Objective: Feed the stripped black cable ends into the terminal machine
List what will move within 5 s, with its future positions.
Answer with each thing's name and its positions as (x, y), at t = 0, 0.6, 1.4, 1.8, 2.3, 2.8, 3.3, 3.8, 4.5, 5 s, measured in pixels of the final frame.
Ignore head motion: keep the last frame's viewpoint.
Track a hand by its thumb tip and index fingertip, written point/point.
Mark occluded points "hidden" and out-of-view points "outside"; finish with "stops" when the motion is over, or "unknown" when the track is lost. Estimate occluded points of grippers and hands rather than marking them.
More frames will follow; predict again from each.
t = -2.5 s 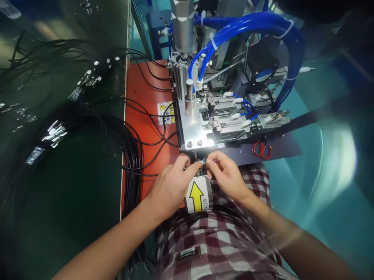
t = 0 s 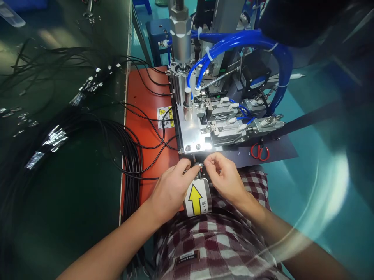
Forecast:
black cable with stripped end: (146, 179) (147, 178) (146, 178) (146, 178) (147, 177) (146, 177) (147, 177) (147, 176) (141, 173) (142, 146)
left hand: (191, 175)/(198, 170) (192, 175)/(200, 169) (191, 173)/(197, 170) (187, 177)/(196, 166) (186, 178)/(196, 167) (186, 178)/(197, 168) (187, 178)/(197, 167) (188, 177)/(199, 167) (165, 193)/(168, 173) (160, 166)/(166, 151)
right hand: (206, 162)/(206, 167) (202, 171)/(202, 177) (206, 166)/(207, 171) (207, 161)/(207, 170) (202, 160)/(205, 168) (203, 160)/(205, 171) (204, 162)/(206, 172) (204, 159)/(205, 169) (204, 162)/(204, 170) (237, 170)/(230, 171)

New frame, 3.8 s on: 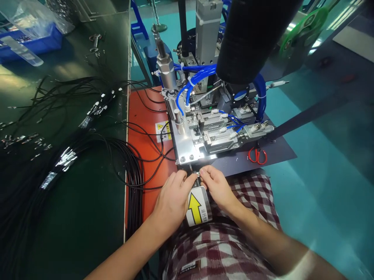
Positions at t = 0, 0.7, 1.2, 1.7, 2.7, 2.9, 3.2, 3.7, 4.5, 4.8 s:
black cable with stripped end: (150, 189) (145, 184) (146, 158) (161, 164) stops
black cable with stripped end: hidden hidden hidden hidden (179, 212) (180, 203) (179, 211) (153, 189) (154, 184) (153, 182)
black cable with stripped end: hidden hidden hidden hidden (170, 217) (168, 212) (183, 227) (195, 233) stops
left hand: (187, 187)/(197, 176) (166, 204)/(169, 184) (160, 179)/(166, 163) (132, 202)/(143, 195) (156, 207)/(169, 195) (149, 201)/(161, 193) (173, 213)/(177, 193) (197, 201)/(205, 193) (205, 195)/(208, 189) (201, 186)/(198, 191)
right hand: (200, 168)/(203, 178) (200, 172)/(202, 179) (232, 177)/(227, 178) (166, 279)/(158, 264) (205, 234)/(207, 246) (210, 225)/(202, 224) (205, 222)/(197, 226) (205, 191)/(201, 192) (204, 190)/(206, 198) (202, 190)/(204, 200)

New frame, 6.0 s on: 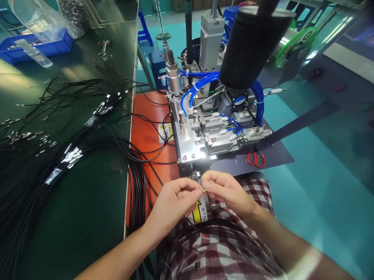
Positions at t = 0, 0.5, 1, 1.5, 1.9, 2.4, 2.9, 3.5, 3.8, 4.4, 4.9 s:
left hand: (206, 189)/(202, 194) (203, 187)/(198, 193) (202, 184)/(195, 189) (205, 186)/(197, 192) (202, 184)/(195, 191) (203, 183)/(196, 191) (204, 189)/(199, 191) (199, 186)/(198, 179) (191, 180)/(199, 176) stops
right hand: (203, 183)/(207, 190) (203, 184)/(205, 189) (200, 186)/(202, 190) (201, 186)/(204, 190) (201, 186)/(204, 192) (203, 183)/(202, 184) (201, 184)/(206, 194) (203, 179)/(208, 186) (202, 171)/(206, 178) stops

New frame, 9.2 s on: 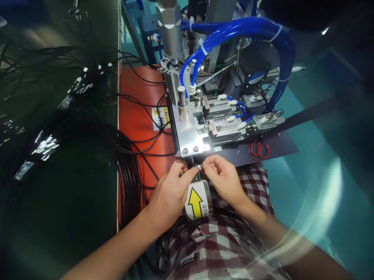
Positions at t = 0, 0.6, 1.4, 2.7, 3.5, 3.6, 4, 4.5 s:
black cable with stripped end: (152, 171) (153, 171) (152, 170) (151, 173) (156, 173) (156, 173) (156, 173) (156, 180)
left hand: (190, 178)/(199, 170) (189, 175)/(198, 172) (188, 175)/(197, 171) (185, 179)/(197, 171) (187, 180)/(199, 168) (186, 179)/(198, 168) (185, 178)/(198, 169) (173, 202)/(180, 180)

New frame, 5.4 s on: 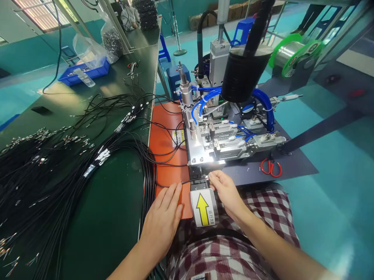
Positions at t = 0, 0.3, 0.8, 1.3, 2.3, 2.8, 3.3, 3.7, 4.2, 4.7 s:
black cable with stripped end: (164, 186) (164, 185) (180, 164) (172, 169) stops
black cable with stripped end: hidden hidden hidden (151, 183) (203, 203) (196, 199) (204, 189) (204, 190) (205, 186) (207, 188)
left hand: (179, 205)/(183, 185) (178, 203)/(182, 184) (179, 182)/(179, 167) (149, 213)/(160, 219) (194, 200)/(199, 203) (197, 204)/(199, 202) (215, 190)/(209, 195) (214, 191)/(207, 196) (208, 185)/(213, 193) (210, 187)/(212, 200)
right hand: (209, 171)/(212, 182) (213, 171)/(212, 180) (238, 184)/(233, 189) (219, 221)/(220, 232) (239, 179)/(219, 188) (212, 188)/(215, 192) (221, 181)/(219, 185) (214, 182)/(217, 190) (213, 180)/(213, 183) (213, 184)/(214, 195)

